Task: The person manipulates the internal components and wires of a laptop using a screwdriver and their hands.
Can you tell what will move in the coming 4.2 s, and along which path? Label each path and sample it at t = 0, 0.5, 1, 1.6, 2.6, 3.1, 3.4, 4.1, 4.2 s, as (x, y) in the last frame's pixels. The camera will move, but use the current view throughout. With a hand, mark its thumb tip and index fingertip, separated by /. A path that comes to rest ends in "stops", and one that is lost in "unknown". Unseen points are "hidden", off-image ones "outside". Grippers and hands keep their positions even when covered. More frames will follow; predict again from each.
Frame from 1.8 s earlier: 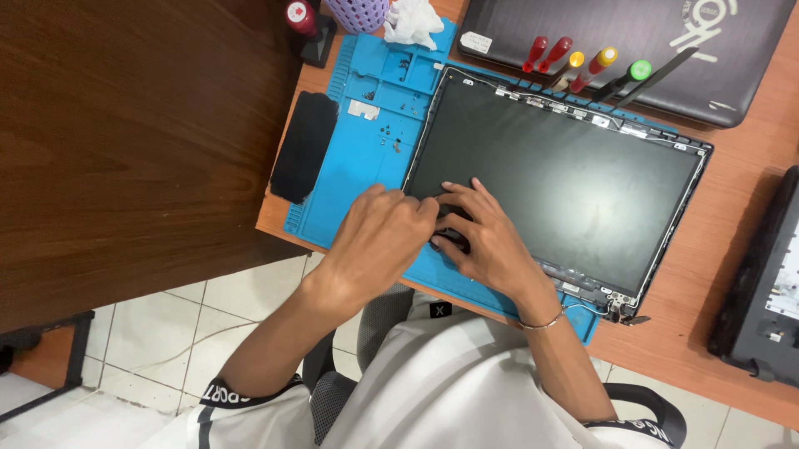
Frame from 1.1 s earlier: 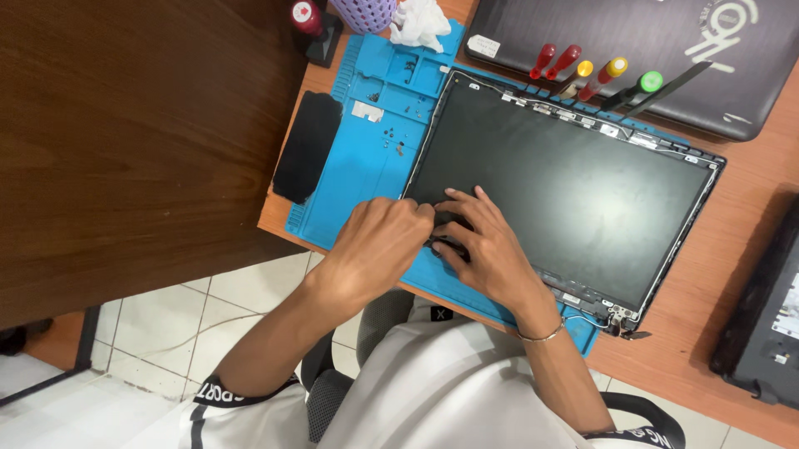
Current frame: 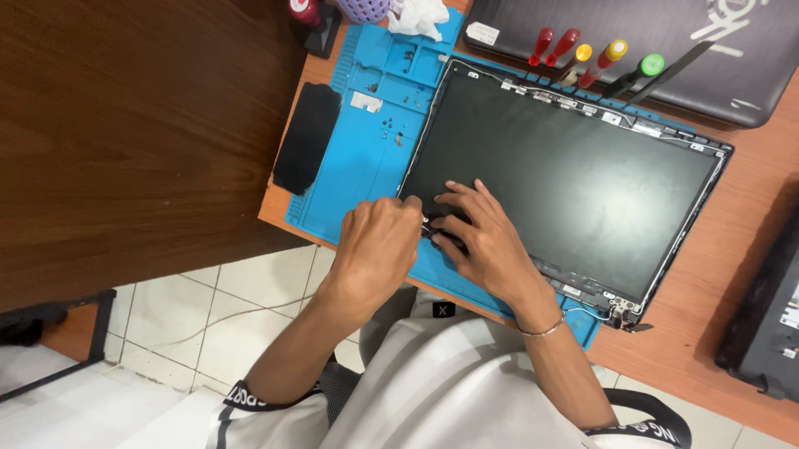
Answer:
left hand: (402, 227)/(403, 227) (404, 229)/(414, 222) (401, 230)/(409, 223) (397, 226)/(403, 220) (467, 54)/(458, 50) (468, 56)/(459, 53) (458, 60)/(466, 53) (462, 68)/(472, 54) (472, 71)/(483, 52)
right hand: (437, 240)/(435, 227) (438, 241)/(437, 228) (438, 241)/(437, 229) (441, 240)/(442, 228) (456, 150)/(486, 83) stops

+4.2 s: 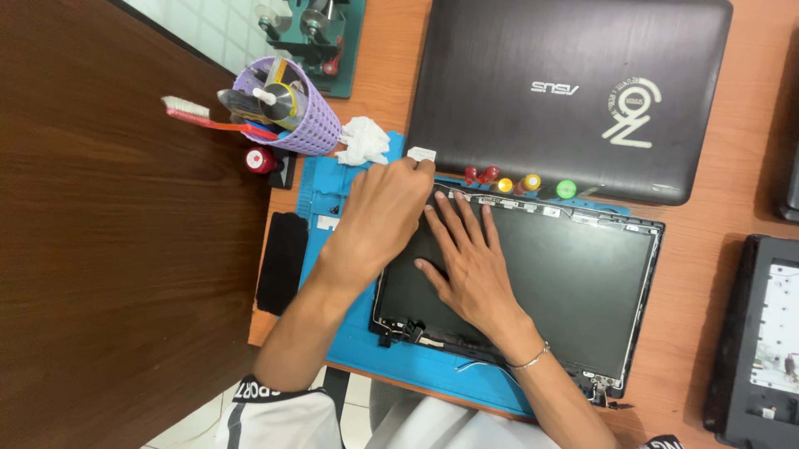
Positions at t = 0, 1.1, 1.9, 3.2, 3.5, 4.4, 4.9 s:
left hand: (410, 194)/(415, 178) (404, 190)/(406, 182) (405, 186)/(408, 179) (549, 252)/(535, 244) (619, 228)/(625, 225) (657, 216)/(657, 215) (651, 217)/(663, 216)
right hand: (415, 260)/(425, 199) (415, 261)/(425, 201) (419, 263)/(429, 204) (601, 291)/(634, 250) (625, 277)/(679, 233) (627, 268)/(683, 224) (628, 268)/(685, 223)

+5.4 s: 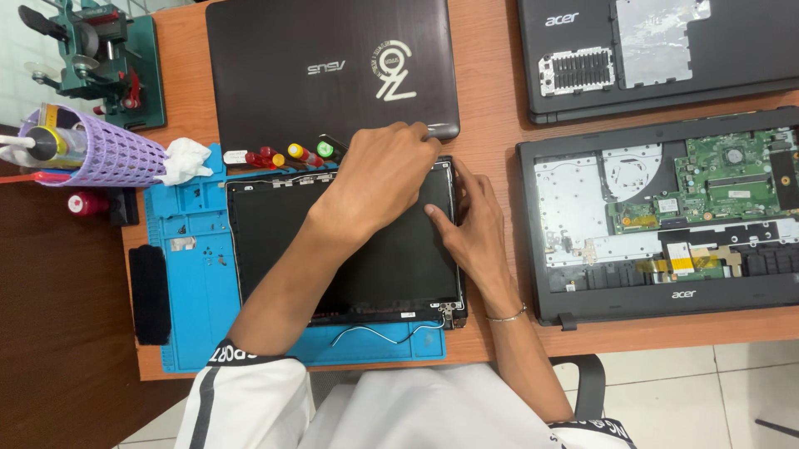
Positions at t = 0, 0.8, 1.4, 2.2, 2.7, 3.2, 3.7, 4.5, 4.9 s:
left hand: (409, 162)/(416, 159) (426, 158)/(424, 157) (423, 153)/(423, 151) (431, 151)/(429, 147) (422, 160)/(425, 145) (423, 162)/(427, 139) (420, 154)/(422, 144) (379, 180)/(374, 174) (237, 255)/(229, 242)
right hand: (427, 211)/(455, 158) (428, 211)/(455, 157) (429, 211)/(456, 157) (428, 212)/(455, 157) (428, 210)/(454, 154) (429, 209)/(456, 155) (428, 207)/(454, 153) (423, 209)/(441, 165) (336, 254)/(333, 204)

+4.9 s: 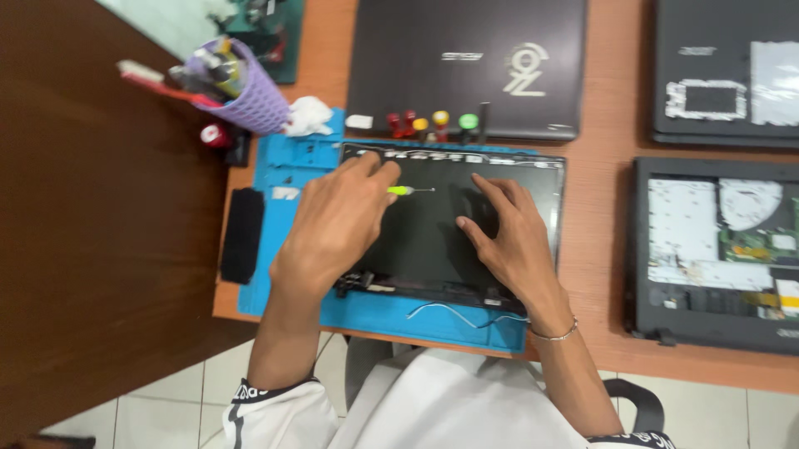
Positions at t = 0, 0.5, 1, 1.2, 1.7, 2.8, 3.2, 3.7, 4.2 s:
lime-green precision screwdriver: (399, 191) (260, 234) (260, 239) (262, 238) (263, 231) (515, 300) hidden hidden hidden
left hand: (390, 197)/(387, 183) (252, 242)/(250, 236) (252, 245)/(253, 240) (254, 246)/(254, 241) (253, 241)/(253, 238) (509, 304)/(501, 301) (519, 315)/(512, 316) (518, 318)/(518, 318) (518, 330)/(524, 330)
right hand: (461, 224)/(475, 176) (349, 247)/(342, 208) (320, 250)/(304, 218) (318, 248)/(303, 218) (342, 242)/(330, 205) (542, 306)/(562, 261) (538, 318)/(563, 266) (538, 317)/(563, 265) (547, 318)/(566, 266)

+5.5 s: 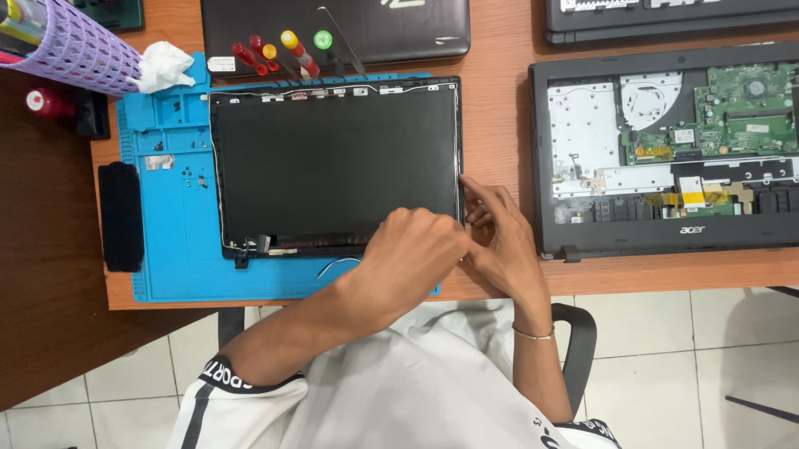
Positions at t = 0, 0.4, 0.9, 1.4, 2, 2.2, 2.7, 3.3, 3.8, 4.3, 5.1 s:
lime-green precision screwdriver: hidden hidden hidden hidden hidden hidden hidden (227, 244) (158, 249) (156, 250) (166, 237)
left hand: (422, 254)/(428, 256) (420, 251)/(429, 245) (417, 247)/(432, 230) (410, 251)/(417, 242) (415, 250)/(420, 239) (417, 249)/(420, 238) (391, 248)/(395, 244) (222, 253)/(214, 248) (159, 257)/(149, 253) (156, 259)/(149, 256) (164, 241)/(162, 235)
right hand: (454, 235)/(462, 176) (454, 233)/(462, 177) (456, 235)/(462, 176) (455, 234)/(460, 175) (452, 231)/(461, 175) (452, 233)/(460, 176) (448, 227)/(459, 173) (320, 222)/(303, 180) (214, 245)/(187, 208) (204, 243)/(186, 210) (254, 216)/(237, 175)

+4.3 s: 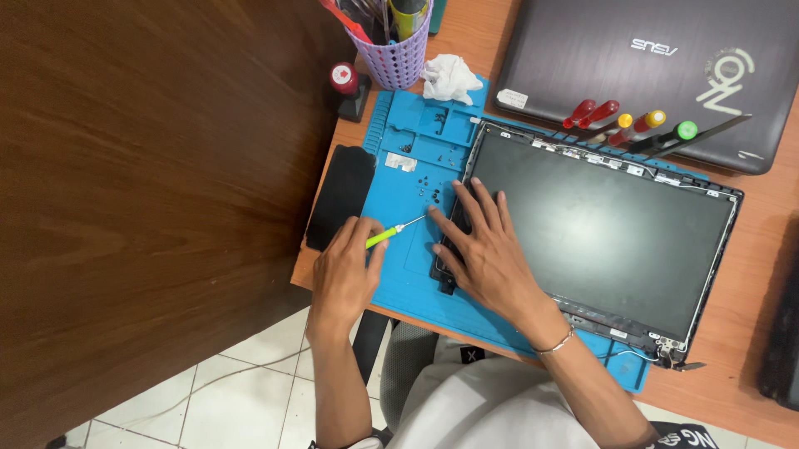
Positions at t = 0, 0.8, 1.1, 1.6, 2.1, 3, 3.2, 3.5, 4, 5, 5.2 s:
lime-green precision screwdriver: (387, 233) (428, 234) (550, 232) (773, 230) hidden hidden hidden hidden hidden hidden hidden
left hand: (385, 242)/(377, 236) (429, 238)/(422, 229) (552, 236)/(540, 228) (760, 232)/(750, 223) (785, 207)/outside outside outside outside outside outside outside
right hand: (436, 249)/(431, 208) (509, 251)/(517, 207) (650, 275)/(668, 252) (778, 256)/outside (777, 237)/(775, 227) (777, 235)/(778, 225) (775, 236)/(775, 227) (773, 237)/(775, 226) (774, 237)/(778, 226) (785, 236)/(789, 224) (785, 236)/(785, 227)

